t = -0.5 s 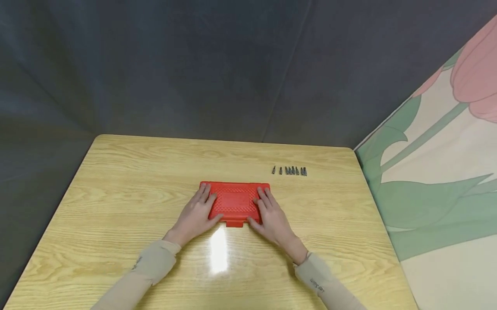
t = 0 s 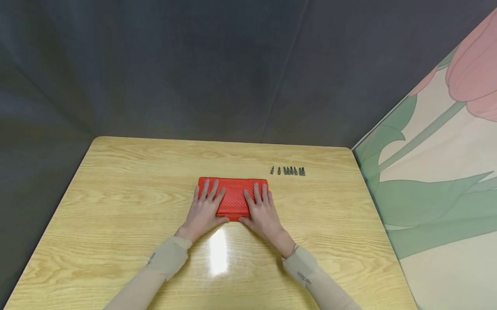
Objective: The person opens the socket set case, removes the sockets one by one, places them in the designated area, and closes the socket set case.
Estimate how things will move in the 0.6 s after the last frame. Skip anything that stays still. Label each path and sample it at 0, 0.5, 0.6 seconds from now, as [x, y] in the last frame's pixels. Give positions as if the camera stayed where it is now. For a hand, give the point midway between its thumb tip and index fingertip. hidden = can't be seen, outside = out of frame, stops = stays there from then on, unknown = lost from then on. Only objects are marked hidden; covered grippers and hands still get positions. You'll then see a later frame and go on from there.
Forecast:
red plastic socket set case: [233, 199] [233, 183] [233, 182]
left hand: [232, 204] [233, 188] [233, 187]
right hand: [248, 204] [247, 188] [247, 188]

